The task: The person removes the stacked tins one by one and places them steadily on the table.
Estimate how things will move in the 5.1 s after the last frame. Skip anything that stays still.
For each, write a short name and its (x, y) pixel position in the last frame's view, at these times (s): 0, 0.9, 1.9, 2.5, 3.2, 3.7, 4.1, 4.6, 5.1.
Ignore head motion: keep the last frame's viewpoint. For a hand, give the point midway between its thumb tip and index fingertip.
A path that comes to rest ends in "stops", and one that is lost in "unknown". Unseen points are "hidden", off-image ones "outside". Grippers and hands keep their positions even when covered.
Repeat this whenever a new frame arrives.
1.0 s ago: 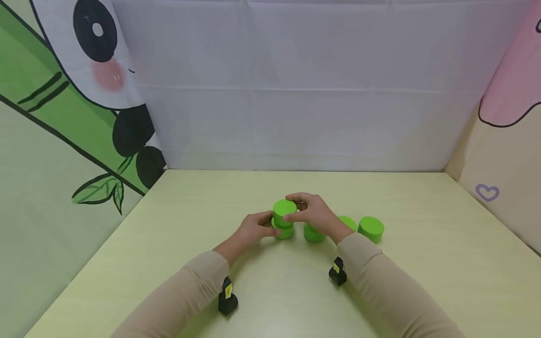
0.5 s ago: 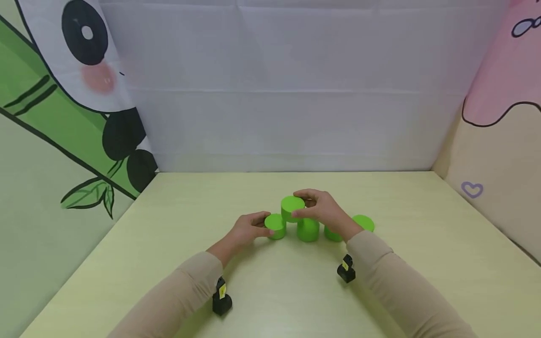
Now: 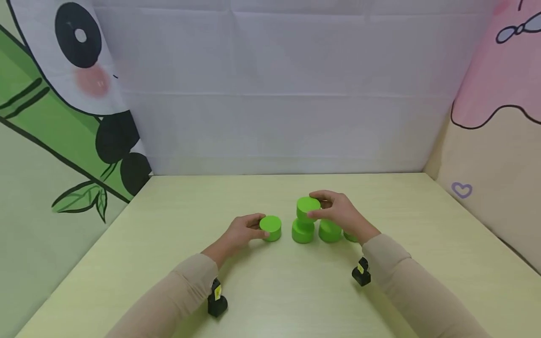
round green tin: (308, 209) (346, 211) (384, 211) (384, 218) (382, 226) stops
right hand: (300, 204) (339, 205) (376, 205) (375, 212) (372, 219) stops

